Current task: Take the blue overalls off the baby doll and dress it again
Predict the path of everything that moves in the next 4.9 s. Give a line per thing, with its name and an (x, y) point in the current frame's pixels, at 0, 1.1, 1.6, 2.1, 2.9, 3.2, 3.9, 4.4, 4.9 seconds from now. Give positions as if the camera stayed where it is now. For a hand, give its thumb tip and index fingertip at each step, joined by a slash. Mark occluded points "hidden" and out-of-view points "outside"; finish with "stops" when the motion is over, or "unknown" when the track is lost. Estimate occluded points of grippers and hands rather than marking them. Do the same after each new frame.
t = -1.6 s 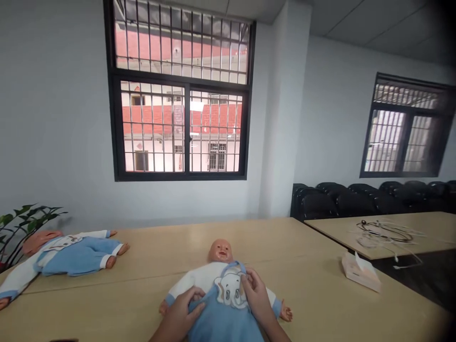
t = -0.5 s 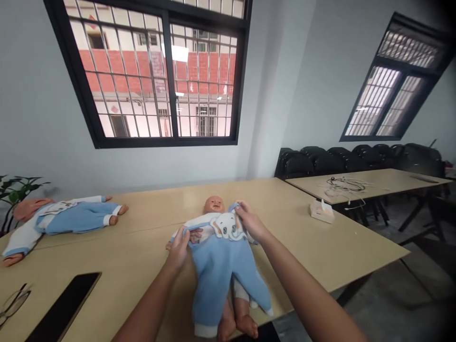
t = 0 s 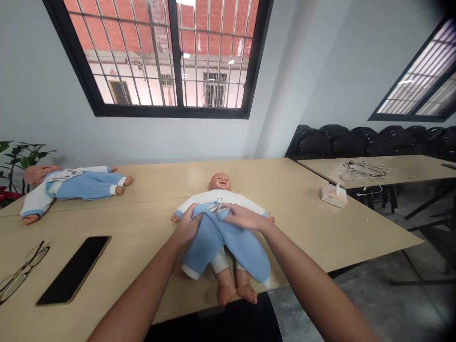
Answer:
blue overalls with elephant bib: (222, 234) (229, 232) (229, 227) (230, 226) (237, 254) (235, 241) (227, 223) (224, 230) (220, 224)
baby doll in white top: (222, 204) (222, 204) (222, 204) (222, 204) (223, 209) (223, 202) (227, 194) stops
left hand: (205, 211)/(206, 207) (213, 241)/(211, 238) (216, 244)/(218, 229) (217, 235)/(217, 234) (212, 257)/(212, 257) (208, 250)/(220, 236) (201, 219)/(204, 208) (202, 215)/(206, 209) (192, 209)/(190, 202)
right hand: (222, 214)/(218, 213) (222, 215)/(218, 216) (223, 213)/(216, 212) (221, 218)/(220, 218) (216, 235)/(207, 236) (215, 217)/(210, 219) (226, 203)/(220, 190) (219, 209)/(210, 205) (217, 205)/(213, 201)

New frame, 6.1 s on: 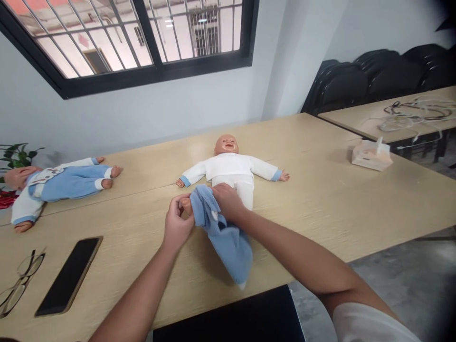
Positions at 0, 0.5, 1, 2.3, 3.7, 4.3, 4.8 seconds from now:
blue overalls with elephant bib: (221, 228) (218, 224) (226, 189) (223, 207) (226, 215) (228, 213) (230, 211)
baby doll in white top: (230, 178) (229, 178) (227, 179) (229, 188) stops
left hand: (197, 209)/(189, 195) (177, 199)/(177, 197) (184, 203)/(176, 199) (214, 247)/(200, 259) (221, 204)/(217, 192) (230, 221)/(227, 201) (229, 219)/(226, 201)
right hand: (206, 202)/(208, 200) (205, 208)/(205, 202) (251, 151)/(248, 158) (233, 185)/(222, 166) (239, 175)/(233, 173) (230, 182)/(225, 189) (235, 183)/(225, 188)

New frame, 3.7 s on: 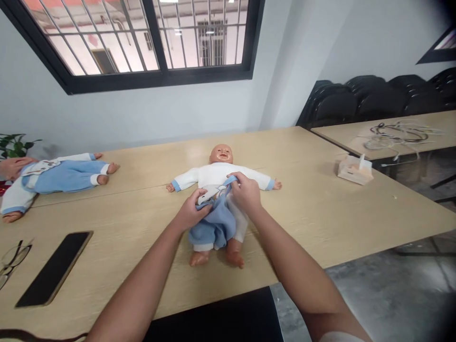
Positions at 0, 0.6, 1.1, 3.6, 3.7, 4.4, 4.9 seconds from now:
blue overalls with elephant bib: (216, 217) (218, 214) (220, 212) (221, 224) (220, 224) (227, 225) (229, 221)
left hand: (212, 205)/(210, 194) (219, 221)/(219, 203) (218, 219)/(217, 203) (207, 209)/(205, 207) (203, 210)/(206, 214) (221, 218)/(221, 211) (221, 216)/(228, 220)
right hand: (231, 179)/(226, 177) (221, 185)/(217, 192) (226, 185)/(216, 191) (238, 199)/(237, 180) (236, 197)/(240, 178) (232, 196)/(239, 179) (233, 195)/(240, 185)

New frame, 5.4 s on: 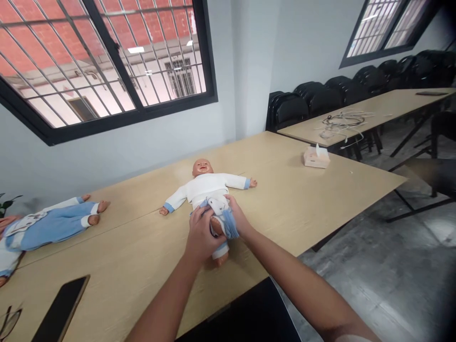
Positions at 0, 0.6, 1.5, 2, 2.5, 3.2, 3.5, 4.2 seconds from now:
blue overalls with elephant bib: (222, 219) (215, 219) (217, 213) (217, 210) (219, 206) (221, 205) (224, 202) (221, 213)
left hand: (219, 230)/(215, 209) (208, 218)/(200, 206) (235, 241)/(236, 225) (195, 208)/(195, 202) (196, 210)/(195, 212) (211, 217)/(210, 216) (202, 213)/(202, 211) (207, 225)/(204, 221)
right hand: (217, 208)/(221, 196) (226, 211)/(218, 191) (233, 193)/(232, 187) (220, 262)/(217, 248) (234, 238)/(239, 231) (246, 219)/(243, 226) (261, 226)/(259, 227) (212, 286)/(211, 276)

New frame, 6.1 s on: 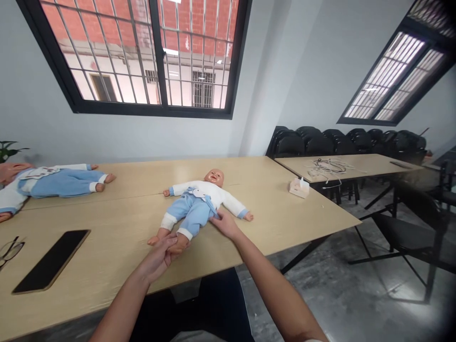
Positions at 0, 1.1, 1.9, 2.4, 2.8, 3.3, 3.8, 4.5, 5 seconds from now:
blue overalls with elephant bib: (192, 209) (201, 210) (208, 216) stops
baby doll in white top: (198, 202) (206, 203) (210, 207) stops
right hand: (210, 216)/(211, 216) (212, 228)/(218, 210) (203, 193)/(199, 185) (201, 184)/(197, 184) (196, 189)/(200, 193) (195, 184)/(196, 192) (186, 191)/(179, 187) (198, 180)/(195, 173) (199, 181)/(194, 175)

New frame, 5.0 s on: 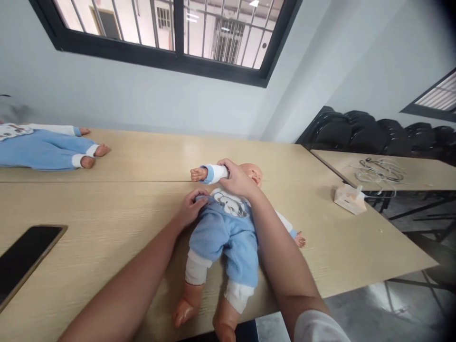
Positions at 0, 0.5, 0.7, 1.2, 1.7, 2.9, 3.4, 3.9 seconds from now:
blue overalls with elephant bib: (228, 231) (227, 230) (227, 230) (223, 230) (221, 236) (227, 228) (222, 234) (223, 235)
left hand: (207, 196)/(207, 198) (198, 194)/(197, 196) (199, 192)/(194, 200) (198, 190)/(194, 192) (197, 187)/(193, 187) (184, 207)/(188, 206) (181, 210)/(181, 209) (186, 201)/(184, 192)
right hand: (222, 178)/(216, 167) (223, 177)/(218, 165) (225, 177)/(215, 166) (228, 182)/(215, 180) (198, 188)/(201, 194) (224, 175)/(230, 178) (237, 207)/(239, 207) (260, 231)/(259, 231)

